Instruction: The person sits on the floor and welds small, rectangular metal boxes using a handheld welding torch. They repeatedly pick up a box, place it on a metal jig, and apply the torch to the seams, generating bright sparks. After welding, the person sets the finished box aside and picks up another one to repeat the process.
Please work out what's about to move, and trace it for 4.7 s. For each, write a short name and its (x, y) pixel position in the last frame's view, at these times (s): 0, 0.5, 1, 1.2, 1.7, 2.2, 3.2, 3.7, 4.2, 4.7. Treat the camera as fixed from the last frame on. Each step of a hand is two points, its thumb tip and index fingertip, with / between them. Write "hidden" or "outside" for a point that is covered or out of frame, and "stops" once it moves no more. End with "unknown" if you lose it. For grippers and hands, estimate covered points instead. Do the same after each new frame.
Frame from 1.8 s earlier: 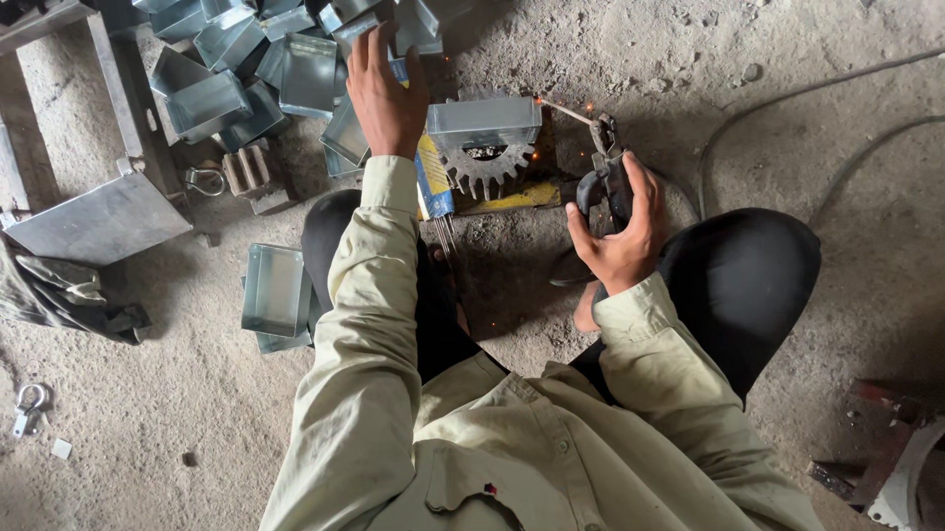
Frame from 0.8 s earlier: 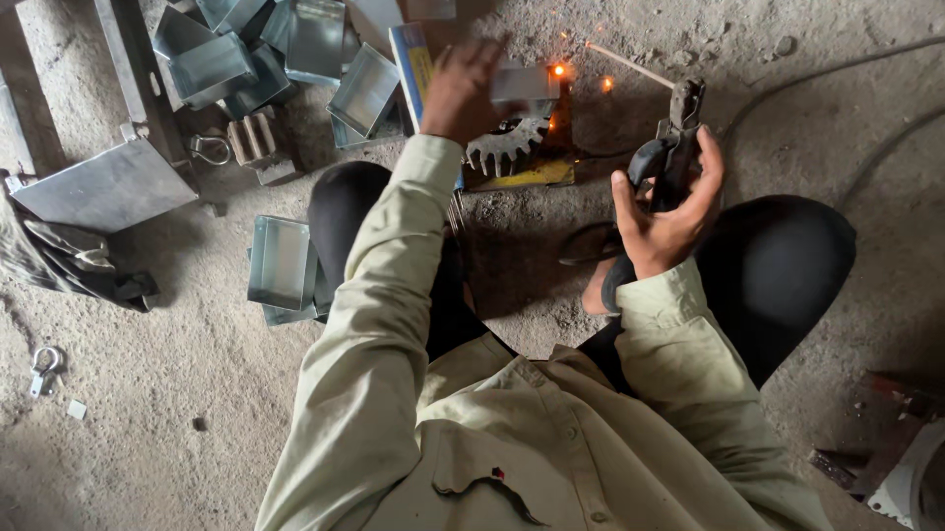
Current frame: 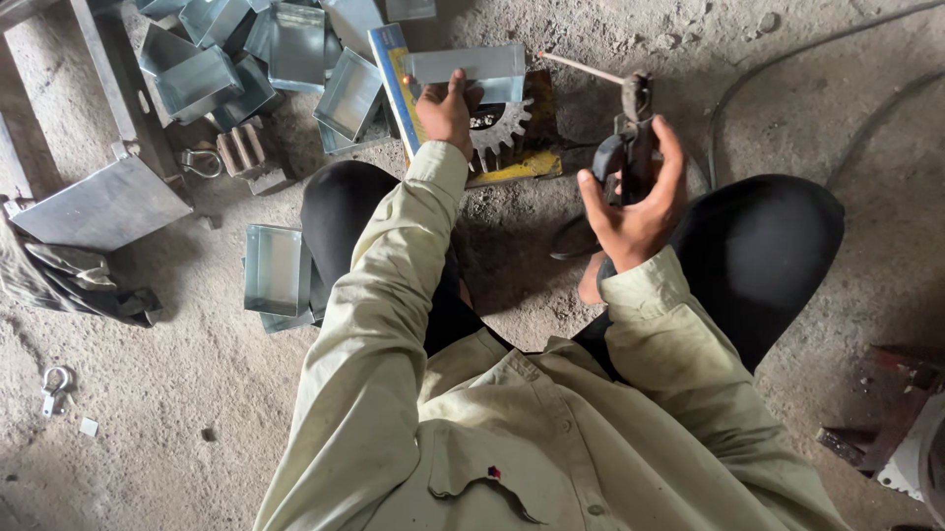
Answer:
welding electrode holder: (633, 140) (610, 149) (613, 148) (616, 146) (628, 142) (643, 138) (625, 148) (627, 146) (643, 140) (632, 147)
small rectangular metal box: (467, 75) (472, 78) (474, 82) (473, 83) (470, 82) (474, 88) (497, 106) (504, 107) (499, 96) (486, 68)
left hand: (456, 72)/(457, 74) (466, 74)/(474, 90) (471, 80)/(475, 92) (475, 80)/(469, 87) (464, 81)/(469, 88) (480, 127)/(488, 119) (463, 54)/(468, 41) (439, 42)/(432, 20) (504, 124)/(488, 71) (477, 68)/(476, 80)
right hand: (587, 175)/(660, 122) (571, 180)/(632, 125) (574, 182)/(632, 128) (575, 181)/(635, 126) (580, 175)/(651, 123) (592, 171)/(667, 124) (582, 181)/(645, 130) (586, 179)/(648, 125) (591, 174)/(667, 126) (587, 183)/(657, 131)

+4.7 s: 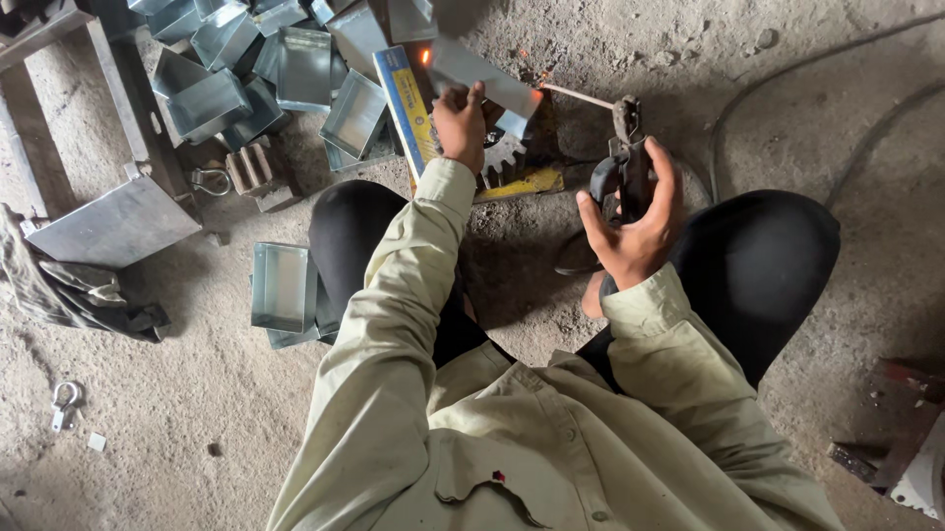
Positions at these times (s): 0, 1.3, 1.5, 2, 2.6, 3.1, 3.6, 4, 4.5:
welding electrode holder: (628, 159) (615, 169) (613, 168) (645, 156) (650, 165) (627, 173) (637, 176) (635, 167) (596, 156)
small rectangular metal box: (484, 83) (479, 104) (479, 105) (473, 85) hidden hidden hidden hidden hidden
small rectangular metal box: hidden hidden hidden hidden hidden (328, 291) (235, 175) (464, 96) (481, 109)
left hand: (477, 81)/(477, 92) (428, 76)/(423, 82) (427, 79)/(423, 90) (470, 80)/(474, 81) (205, 95)/(175, 75) (350, 280)/(349, 278) (256, 216)/(258, 201) (465, 106)/(425, 81) (475, 135)/(454, 86)
right hand: (584, 195)/(652, 143) (579, 206)/(634, 150) (580, 203)/(636, 149) (594, 194)/(665, 144) (601, 200)/(672, 145) (585, 206)/(645, 148) (594, 202)/(659, 148) (585, 193)/(657, 145) (558, 188)/(617, 137)

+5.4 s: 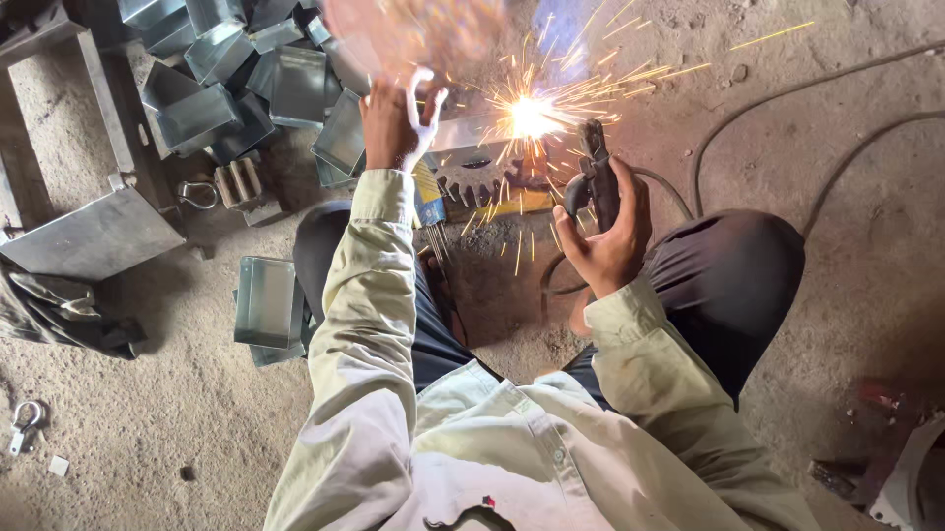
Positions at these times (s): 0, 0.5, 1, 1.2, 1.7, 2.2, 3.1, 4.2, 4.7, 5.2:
welding electrode holder: (598, 177) (613, 174) (611, 175) (609, 176) (603, 180) (599, 178) (622, 168) (605, 174) (607, 171) (614, 167)
small rectangular metal box: (475, 139) (475, 139) (484, 118) (457, 91) (469, 114) (470, 118) (468, 118) (498, 134) (483, 146) (483, 146)
left hand: (442, 92)/(425, 79) (402, 64)/(388, 54) (484, 132)/(464, 104) (461, 97)/(454, 97) (465, 111)/(462, 112) (470, 116)/(471, 119) (466, 113)/(466, 109) (478, 106)/(484, 93) (330, 71)/(327, 46) (312, 65)/(312, 44)
right hand: (561, 208)/(616, 159) (568, 203)/(632, 157) (567, 206)/(633, 159) (566, 206)/(632, 161) (566, 207)/(622, 157) (565, 208)/(619, 157) (576, 198)/(644, 152) (568, 202)/(627, 154) (571, 203)/(623, 153) (572, 197)/(635, 153)

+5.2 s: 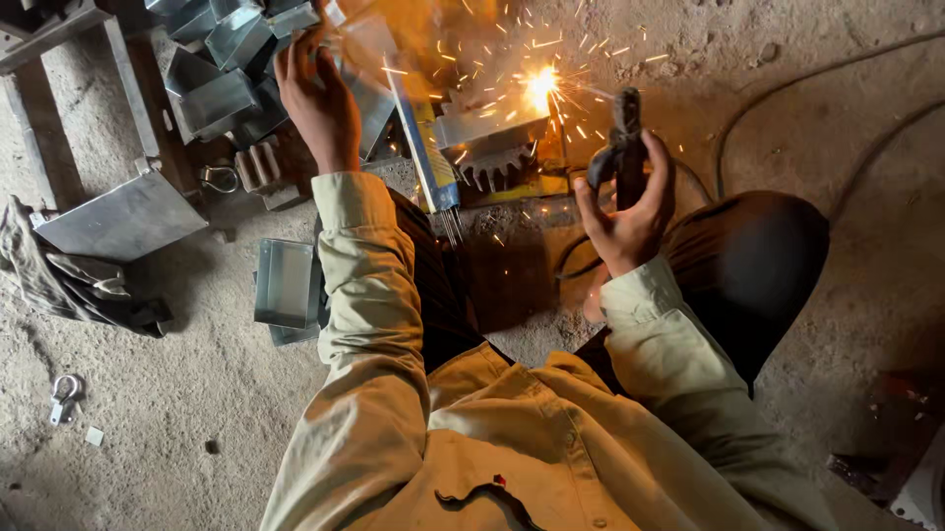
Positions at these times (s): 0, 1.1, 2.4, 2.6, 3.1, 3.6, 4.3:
welding electrode holder: (626, 149) (603, 160) (606, 158) (616, 153) (624, 162) (627, 171) (628, 178)
small rectangular metal box: (490, 127) (481, 92) (484, 101) (485, 100) (463, 93) hidden hidden
small rectangular metal box: (285, 283) (285, 283) (285, 283) (285, 283) (285, 283) (285, 283) (264, 283)
left hand: (325, 48)/(324, 28) (477, 87)/(485, 93) (443, 96)/(448, 103) (431, 101)/(442, 108) (446, 55)/(456, 64) unknown
right hand: (583, 181)/(648, 135) (568, 192)/(623, 138) (572, 194)/(625, 138) (576, 187)/(636, 136) (581, 191)/(646, 142) (583, 196)/(645, 148) (602, 190)/(652, 149)

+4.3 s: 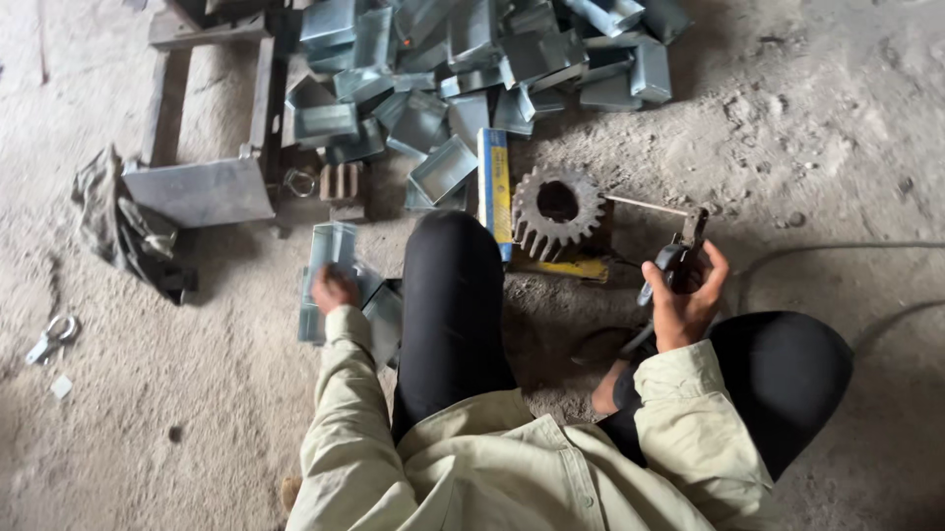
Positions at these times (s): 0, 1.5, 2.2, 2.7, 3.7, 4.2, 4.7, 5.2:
welding electrode holder: (681, 260) (684, 217) (698, 219) (701, 215) (687, 212) stops
small rectangular metal box: (332, 260) (597, 171) (597, 171) (617, 168) (587, 147) (590, 150) stops
left hand: (340, 261)/(336, 254) (529, 103)/(525, 97) (499, 95)/(476, 80) (603, 190)/(598, 146) (577, 154)/(570, 160) (556, 150)/(552, 162) (537, 131)/(538, 136) (539, 131)/(537, 139)
right hand: (658, 263)/(706, 242) (645, 235)/(707, 203) (652, 233)/(721, 211) (655, 229)/(723, 211) (646, 230)/(709, 208) stops

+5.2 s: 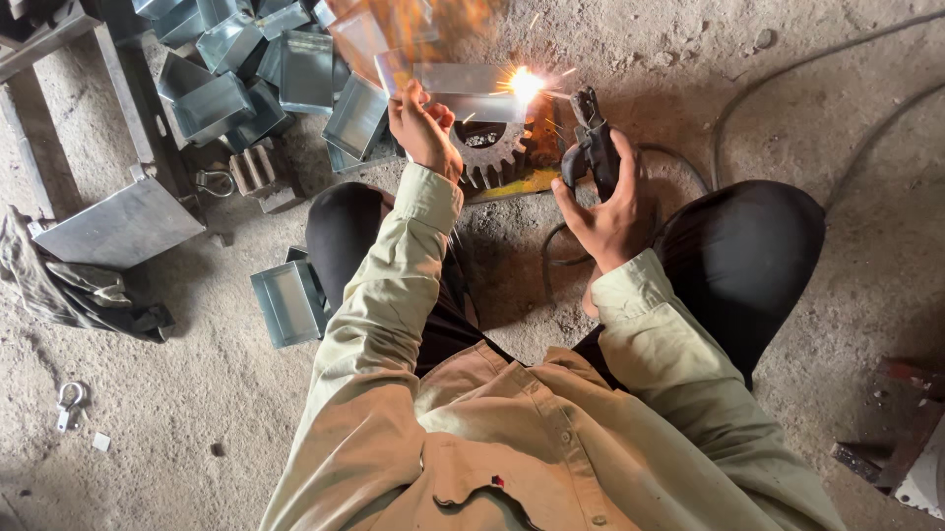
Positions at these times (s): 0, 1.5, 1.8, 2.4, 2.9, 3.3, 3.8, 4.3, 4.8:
welding electrode holder: (594, 145) (613, 135) (614, 137) (594, 146) (587, 146) (588, 144) (589, 145) (613, 139) (612, 134)
small rectangular metal box: (470, 91) (464, 81) (468, 73) (481, 115) (468, 121) (468, 121) (468, 121) (468, 121) (473, 97)
left hand: (410, 81)/(413, 90) (476, 84)/(470, 66) (472, 92)/(480, 92) (479, 83)/(485, 86) (408, 51)/(408, 40) (300, 56)/(305, 58) (334, 63)/(329, 74) (448, 85)/(453, 75) (459, 67)/(454, 104)
right hand: (558, 181)/(615, 131) (569, 170)/(635, 123) (568, 172)/(632, 126) (553, 180)/(613, 130) (550, 181)/(607, 130) (549, 180)/(606, 129) (551, 180)/(609, 129) (563, 174)/(634, 130) (565, 174)/(631, 127)

